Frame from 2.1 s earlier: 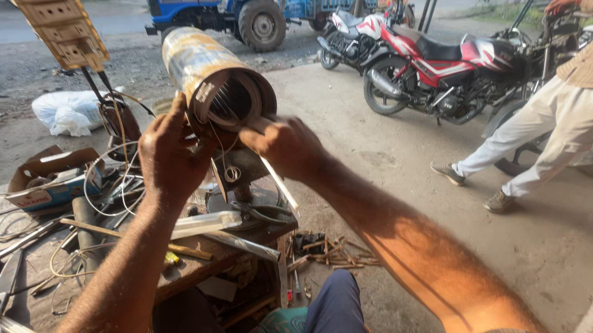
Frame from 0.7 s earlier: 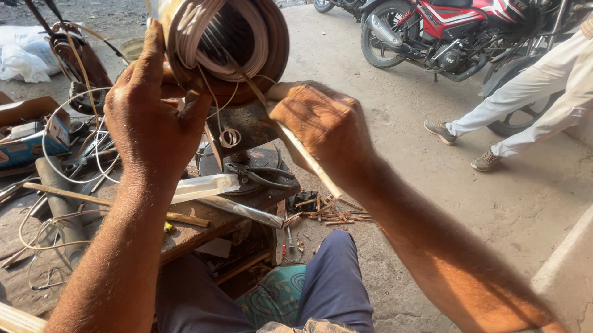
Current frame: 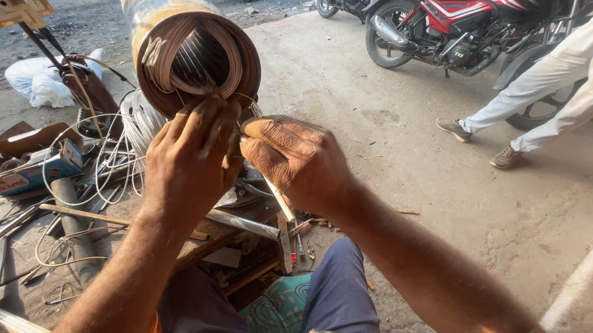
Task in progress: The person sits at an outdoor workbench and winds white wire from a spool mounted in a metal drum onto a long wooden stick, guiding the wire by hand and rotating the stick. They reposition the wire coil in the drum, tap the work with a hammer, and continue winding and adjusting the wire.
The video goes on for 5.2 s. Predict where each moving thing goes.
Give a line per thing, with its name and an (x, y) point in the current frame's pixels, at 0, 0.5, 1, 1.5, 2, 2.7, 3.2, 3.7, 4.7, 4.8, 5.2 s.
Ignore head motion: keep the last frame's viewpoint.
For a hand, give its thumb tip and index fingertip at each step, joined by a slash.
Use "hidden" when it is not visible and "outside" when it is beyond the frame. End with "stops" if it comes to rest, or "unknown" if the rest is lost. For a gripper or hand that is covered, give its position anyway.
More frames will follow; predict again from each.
long thin wooden stick: (262, 174) (249, 161) (281, 197) (287, 186) (325, 195) (313, 161) (295, 167) (280, 174) (265, 175) (258, 166) (260, 175)
left hand: (229, 137)/(226, 99) (216, 112)/(222, 107) (260, 161)/(257, 148) (256, 163)/(263, 140) (275, 164)/(281, 140) (260, 129)/(252, 112) (250, 133)/(241, 113) (236, 135)/(239, 121) (234, 115)/(233, 106) (232, 115)/(232, 101) (231, 125)/(232, 110)
right hand: (248, 153)/(252, 145) (241, 166)/(242, 160) (289, 251)/(296, 237) (317, 294)/(330, 279) (365, 301)/(381, 303) (371, 277)/(348, 241) (341, 297)/(321, 254) (313, 280)/(310, 257) (255, 180)/(258, 181) (257, 178)/(254, 174) (252, 184)/(246, 174)

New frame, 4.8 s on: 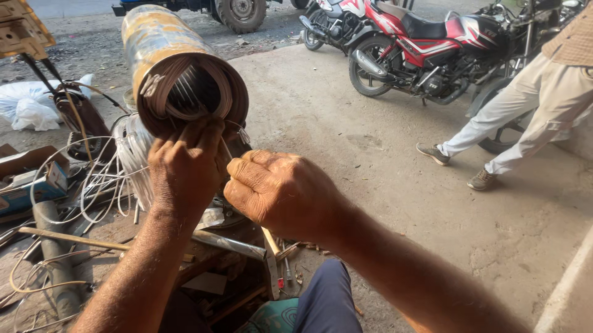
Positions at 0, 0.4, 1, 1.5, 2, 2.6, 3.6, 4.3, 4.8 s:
long thin wooden stick: (245, 185) (246, 193) (251, 174) (260, 180) (249, 173) (240, 174) (238, 165) (271, 159) (254, 149)
dark metal pliers: (245, 216) (245, 216) (245, 216) (249, 211) (311, 185) (329, 304) (284, 231) (240, 211) (240, 211)
left hand: (222, 138)/(222, 125) (221, 147)/(222, 132) (228, 147)/(224, 126) (239, 162)/(236, 145) (234, 164)/(237, 154) (230, 160)/(235, 153) (234, 154)/(236, 135) (153, 141)/(109, 117) (170, 125)/(126, 79)
right hand: (244, 193)/(241, 189) (240, 198)/(234, 189) (255, 173)/(250, 166) (263, 214)/(259, 215) (316, 210)/(311, 216) (288, 275)/(326, 244) (275, 236)/(289, 219) (292, 142)/(296, 144) (220, 123)/(216, 114)

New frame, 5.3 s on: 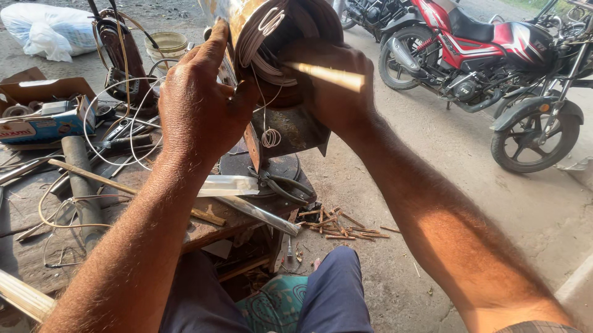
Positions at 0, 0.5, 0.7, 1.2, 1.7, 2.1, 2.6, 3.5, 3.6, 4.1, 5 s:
rusty metal drum with wire windings: (276, 39) (277, 38) (275, 42) (260, 43) (234, 46) (247, 52) (290, 43) (273, 42) (275, 46) (269, 38) (273, 36)
long thin wooden stick: (320, 72) (368, 37) (340, 156) (428, 104) (288, 196) (285, 189) (279, 175) stops
dark metal swivel stand: (287, 131) (287, 131) (287, 131) (265, 132) (248, 131) (252, 135) (285, 140) stops
left hand: (250, 84)/(214, 23) (249, 83)/(214, 21) (237, 81)/(207, 19) (213, 77)/(197, 16) (180, 71)/(189, 45) (196, 72)/(195, 38) (245, 68)/(219, 29) (244, 59)/(221, 58) (236, 63)/(223, 57) (248, 60)/(220, 53) (235, 47)/(209, 31)
right hand: (289, 59)/(286, 54) (305, 49)/(310, 45) (309, 92)/(309, 87) (376, 119)/(369, 116) (303, 206)/(299, 199) (240, 175)/(245, 167) (285, 130)/(285, 83) (267, 107)/(262, 104) (264, 110)/(259, 102) (271, 88)/(266, 82) (256, 78)/(260, 69)

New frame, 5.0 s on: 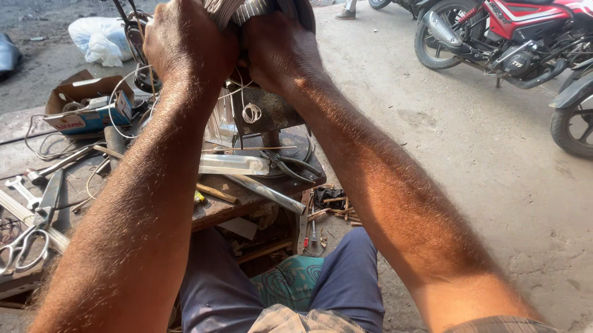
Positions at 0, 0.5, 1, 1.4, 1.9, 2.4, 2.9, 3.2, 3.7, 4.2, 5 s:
rusty metal drum with wire windings: (258, 14) outside (253, 15) (254, 28) (253, 30) (252, 21) (252, 12) (256, 15) (260, 20) (260, 24) (239, 7)
dark metal swivel stand: (264, 111) (264, 111) (264, 111) (264, 112) (265, 110) (267, 108) (263, 109) (270, 108) (270, 105) (265, 109) (273, 75)
left hand: (226, 29)/(200, 16) (219, 25)/(203, 9) (224, 76)/(193, 41) (224, 102)/(224, 93) (234, 118)/(240, 88) (253, 131)/(241, 91) (228, 89)/(230, 81) (249, 110)/(228, 118) (269, 121)/(240, 117) (197, 74)/(187, 83) (121, 75)/(108, 76)
right hand: (249, 57)/(252, 49) (243, 55)/(246, 58) (283, 106)/(304, 98) (294, 101)/(301, 107) (294, 102)/(298, 104) (294, 102)/(297, 106) (295, 101)/(300, 105) (300, 102)/(305, 105) (303, 101)/(306, 105) (301, 104)/(305, 106) (365, 55)/(371, 63)

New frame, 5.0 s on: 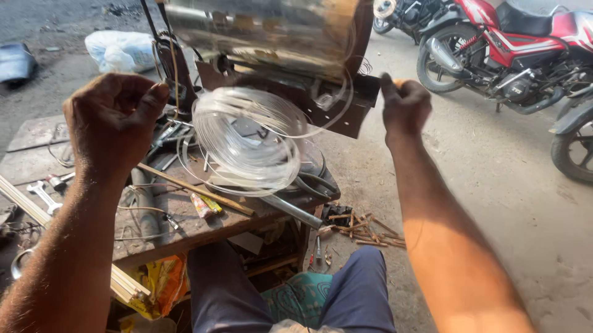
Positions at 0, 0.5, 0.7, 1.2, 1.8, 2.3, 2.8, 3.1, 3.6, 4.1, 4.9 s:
rusty metal drum with wire windings: (269, 32) (262, 47) (263, 49) (264, 43) (265, 31) (239, 60) (285, 73) (285, 68) (288, 66) (307, 72) (308, 59)
large coil of white wire: (248, 141) (267, 130) (263, 130) (270, 140) (278, 141) (296, 143) (337, 152) (339, 151) (339, 151) (339, 151) (297, 144)
dark metal swivel stand: (296, 94) (287, 93) (286, 91) (281, 92) (271, 89) (273, 103) (285, 140) (298, 141) (298, 141) (298, 141) (311, 129)
left hand: (165, 90)/(152, 90) (191, 99)/(177, 84) (200, 99)/(184, 75) (196, 102)/(183, 73) (217, 121)/(189, 91) (253, 162)/(224, 125) (328, 197)/(323, 168) (254, 127)/(225, 119) (243, 98)/(231, 24) (266, 87)/(274, 17) unknown
right hand: (383, 79)/(388, 87) (359, 95)/(360, 92) (365, 98)/(364, 89) (385, 90)/(395, 78) (332, 64)/(334, 67) (280, 143)/(283, 135) (326, 98)/(327, 95) (323, 73)/(337, 50) (330, 84)/(336, 64) (341, 94)/(347, 93) (407, 77)/(402, 84)

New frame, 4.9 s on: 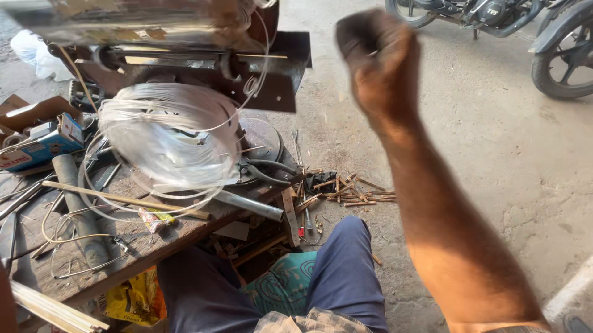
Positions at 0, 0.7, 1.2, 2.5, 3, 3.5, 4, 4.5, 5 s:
rusty metal drum with wire windings: (191, 30) (195, 13) (169, 30) (164, 42) (190, 26) (186, 49) (130, 25) (97, 68) (133, 72)
large coil of white wire: (211, 142) (170, 142) (142, 133) (142, 133) (102, 90) (156, 149) (216, 139) (226, 131) (251, 90)
dark metal swivel stand: (227, 119) (245, 102) (200, 130) (200, 130) (236, 116) (241, 100) (193, 75) (202, 93) (190, 138)
right hand: (336, 28)/(334, 37) (245, 71)/(224, 57) (222, 97)/(202, 85) (213, 116)/(209, 108) (242, 72)/(240, 66) (251, 110)/(275, 100) (324, 29)/(342, 19) (209, 137)/(216, 140) (193, 145)/(202, 140)

